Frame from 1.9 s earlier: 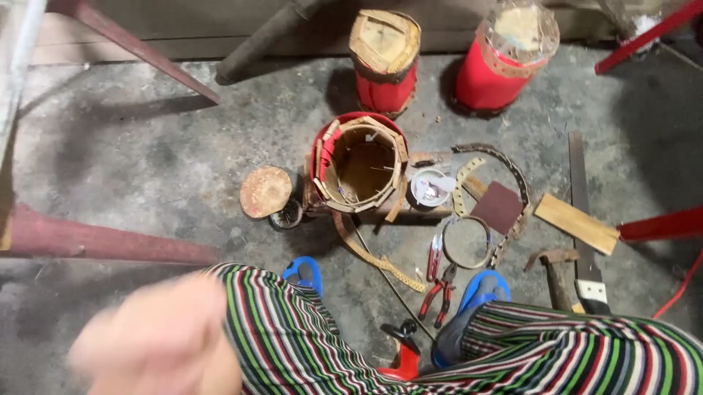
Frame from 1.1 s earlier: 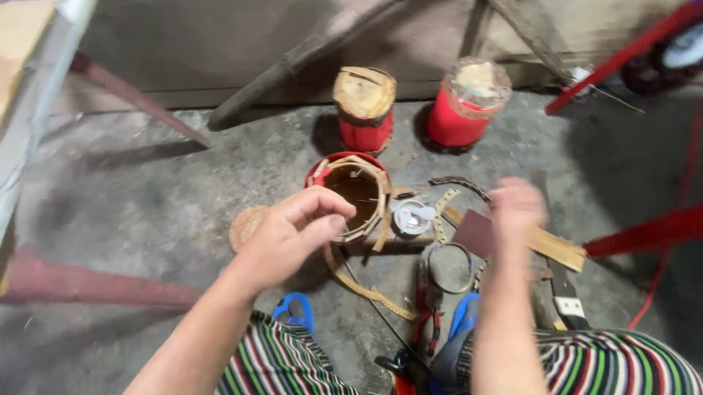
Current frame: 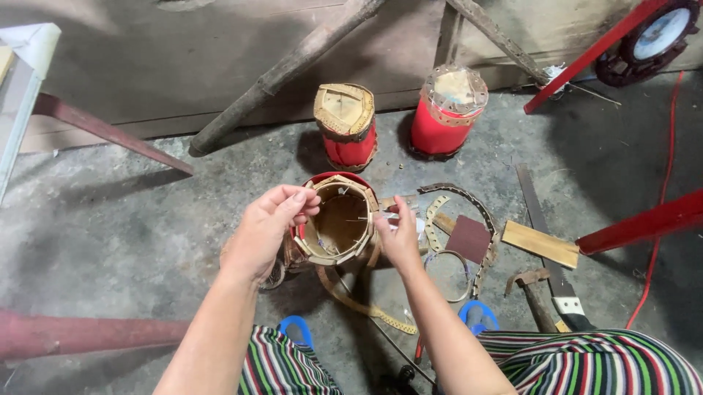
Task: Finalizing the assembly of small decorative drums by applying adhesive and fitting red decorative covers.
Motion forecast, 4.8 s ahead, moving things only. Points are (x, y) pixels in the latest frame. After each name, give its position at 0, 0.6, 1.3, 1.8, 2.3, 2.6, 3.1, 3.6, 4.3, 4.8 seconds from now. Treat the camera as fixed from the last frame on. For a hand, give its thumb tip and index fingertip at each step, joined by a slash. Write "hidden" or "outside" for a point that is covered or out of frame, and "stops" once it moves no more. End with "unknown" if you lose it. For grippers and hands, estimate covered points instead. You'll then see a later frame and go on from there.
open wooden drum with red cover: (335, 217) (344, 217) (323, 213) (322, 215) (321, 216) (322, 230) (324, 232) (325, 227) (325, 228) (321, 232)
left hand: (303, 193)/(315, 192) (279, 199)/(291, 198) (262, 188)/(248, 190) (266, 185)/(274, 199) (288, 199)/(277, 203) (292, 212)/(279, 219) (297, 228)/(284, 229) (298, 226)/(281, 228) (288, 204)/(263, 207) (259, 188)/(254, 194)
right hand: (375, 215)/(396, 197) (353, 232)/(383, 203) (380, 226)/(376, 224) (375, 234)/(387, 253) (375, 222)/(349, 239) (370, 239)/(344, 253) (366, 239)/(339, 256) (387, 231)/(375, 256) (372, 292)/(381, 292) (375, 319)/(377, 315)

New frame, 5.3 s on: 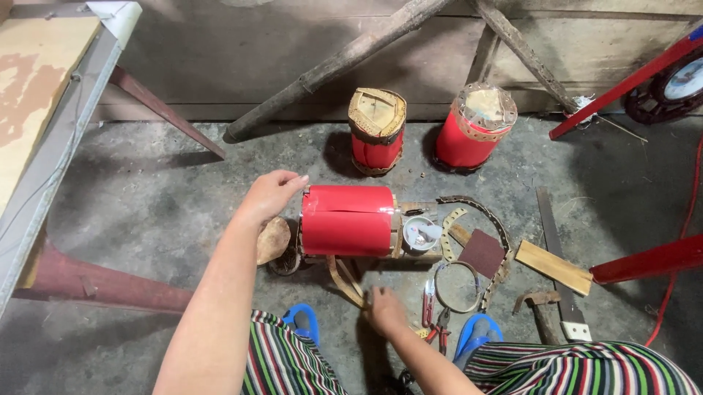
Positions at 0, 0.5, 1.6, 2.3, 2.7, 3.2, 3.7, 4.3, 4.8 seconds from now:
open wooden drum with red cover: (348, 221) (348, 221) (352, 223) (344, 213) (346, 219) (353, 233) (348, 230) (342, 232) (325, 232)
long woven tan trim strip: (347, 289) (332, 293) (336, 279) (374, 254) (411, 253) (398, 228) (397, 223) (392, 218) (366, 223)
left hand: (308, 177)/(299, 179) (311, 180)/(306, 178) (336, 242)/(329, 197) (322, 211)/(315, 183) (324, 222)/(320, 191) (343, 254)/(336, 212) (397, 214)/(379, 208) (387, 210)/(380, 204) (369, 194)/(361, 197)
right hand: (368, 313)/(367, 294) (337, 319)/(334, 310) (335, 304)/(335, 309) (418, 264)/(412, 270) (474, 232)/(466, 235) (401, 176)/(398, 176) (393, 179)/(396, 174) (379, 234)/(388, 227) (351, 239)/(366, 219)

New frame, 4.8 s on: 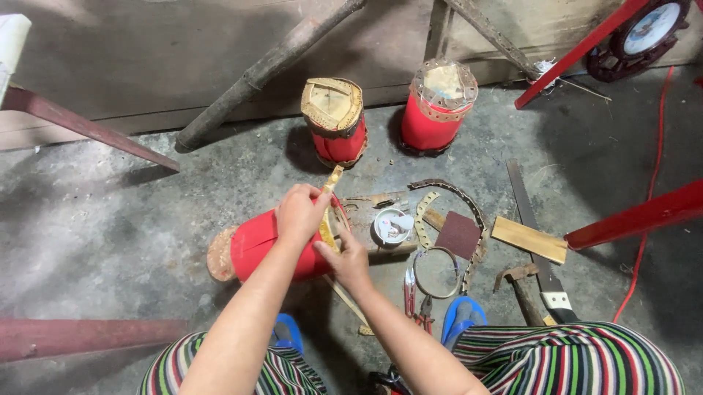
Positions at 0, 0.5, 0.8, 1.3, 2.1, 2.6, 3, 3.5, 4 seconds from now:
open wooden drum with red cover: (286, 244) (309, 228) (315, 221) (311, 222) (297, 221) (296, 218) (284, 225) (287, 225) (293, 224)
long woven tan trim strip: (326, 228) (293, 227) (287, 235) (283, 240) (291, 252) (291, 257) (322, 260) (329, 236) (331, 246)
left hand: (329, 196)/(321, 199) (298, 185)/(289, 192) (284, 190)/(286, 197) (287, 200)/(274, 203) (259, 197)/(251, 201) (259, 198)/(252, 201) (241, 214)/(241, 210) (244, 214)/(254, 205) (260, 205)/(271, 190)
right hand: (316, 245)/(330, 221) (299, 251)/(306, 225) (296, 255)/(297, 231) (284, 257)/(284, 228) (322, 257)/(322, 246) (325, 275)/(326, 266) (348, 260)/(345, 255) (359, 201)/(360, 197) (336, 201)/(333, 187)

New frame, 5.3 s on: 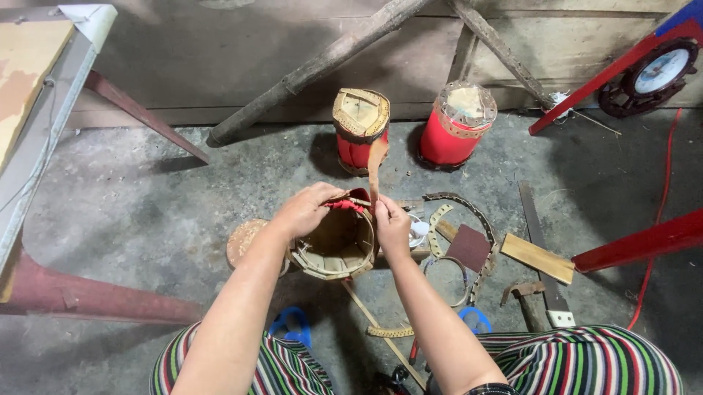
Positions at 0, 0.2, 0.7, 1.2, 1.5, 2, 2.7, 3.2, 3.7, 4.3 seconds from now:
long woven tan trim strip: (375, 214) (372, 204) (360, 200) (361, 198) (358, 199) (348, 201) (344, 207) (347, 200) (341, 200) (339, 201)
left hand: (328, 209)/(344, 193) (329, 209)/(346, 195) (335, 211)/(355, 199) (335, 212)/(358, 200) (335, 210)/(358, 202) (333, 193)/(342, 190) (337, 192)/(341, 195) (346, 200)/(336, 207) (329, 197)/(336, 195) (328, 201)/(334, 194)
right hand: (378, 203)/(372, 194) (373, 201)/(369, 191) (368, 209)/(360, 191) (371, 198)/(367, 191) (359, 221)/(359, 192) (357, 215)/(355, 200) (359, 219)/(355, 207) (354, 217)/(354, 190) (357, 217)/(352, 201) (356, 218)/(353, 201)

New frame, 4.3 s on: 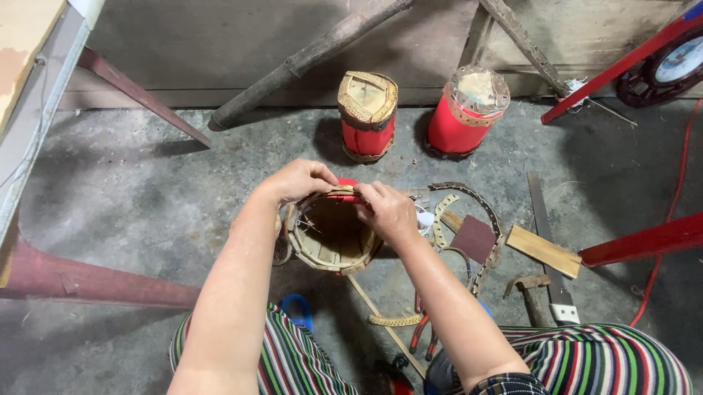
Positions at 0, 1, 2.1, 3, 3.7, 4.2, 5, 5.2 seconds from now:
open wooden drum with red cover: (335, 226) (341, 224) (343, 223) (343, 226) (339, 225) (336, 226) (352, 225) (350, 222)
long woven tan trim strip: (343, 190) (346, 189) (347, 188) (358, 190) (368, 189) (361, 188) (358, 185) (356, 182)
left hand: (332, 190)/(338, 182) (334, 204)/(331, 190) (330, 198)/(334, 185) (348, 201)/(360, 181) (352, 193)/(350, 190) (350, 189)/(351, 185) (348, 194)/(344, 189) (345, 194)/(341, 183)
right hand: (360, 207)/(357, 190) (368, 207)/(364, 188) (370, 206)/(365, 186) (363, 207)/(366, 187) (363, 217)/(370, 175) (365, 209)/(364, 182) (365, 201)/(361, 180) (365, 197)/(358, 171)

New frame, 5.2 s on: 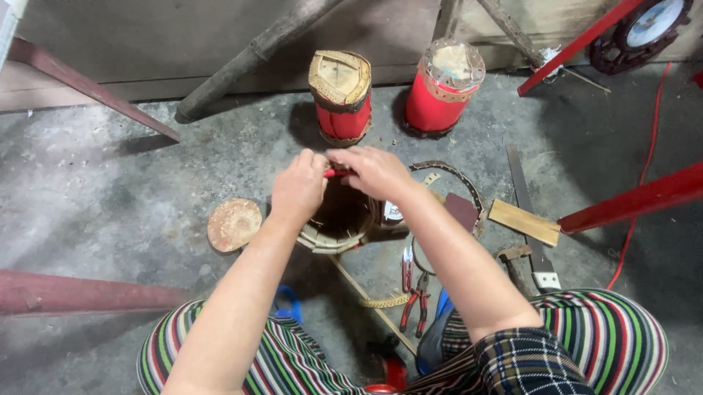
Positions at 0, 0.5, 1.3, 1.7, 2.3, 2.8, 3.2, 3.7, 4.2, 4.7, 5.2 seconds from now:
open wooden drum with red cover: (330, 208) (313, 187) (299, 187) (294, 187) (308, 189) (301, 204) (319, 198) (315, 195) (312, 193) (318, 192) (323, 173)
long woven tan trim strip: (333, 167) (339, 148) (323, 144) (319, 142) (334, 150) (329, 161) (349, 156) (341, 156) (336, 155) (339, 154) (352, 159)
small white glue bottle: (408, 198) (408, 198) (415, 190) (411, 172) (441, 133) (413, 191) (409, 207) stops
small white glue bottle: hidden hidden (391, 204) (391, 204) (391, 204) (391, 204) (391, 204) (391, 204) (391, 204) (392, 197) (411, 159)
left hand: (322, 180)/(317, 169) (289, 167)/(276, 163) (272, 170)/(258, 166) (263, 172)/(249, 170) (285, 170)/(275, 159) (280, 180)/(267, 172) (296, 177)/(282, 168) (292, 176)/(279, 168) (287, 178)/(277, 168) (293, 177)/(285, 167) (331, 162)/(331, 160)
right hand: (343, 182)/(333, 155) (404, 188)/(407, 175) (414, 195)/(417, 192) (417, 182)/(414, 174) (440, 150)/(440, 143) (417, 195)/(419, 194) (414, 208)/(418, 208) (423, 204)/(426, 204) (382, 208)/(393, 198) (390, 206)/(395, 189) (415, 159)/(413, 147)

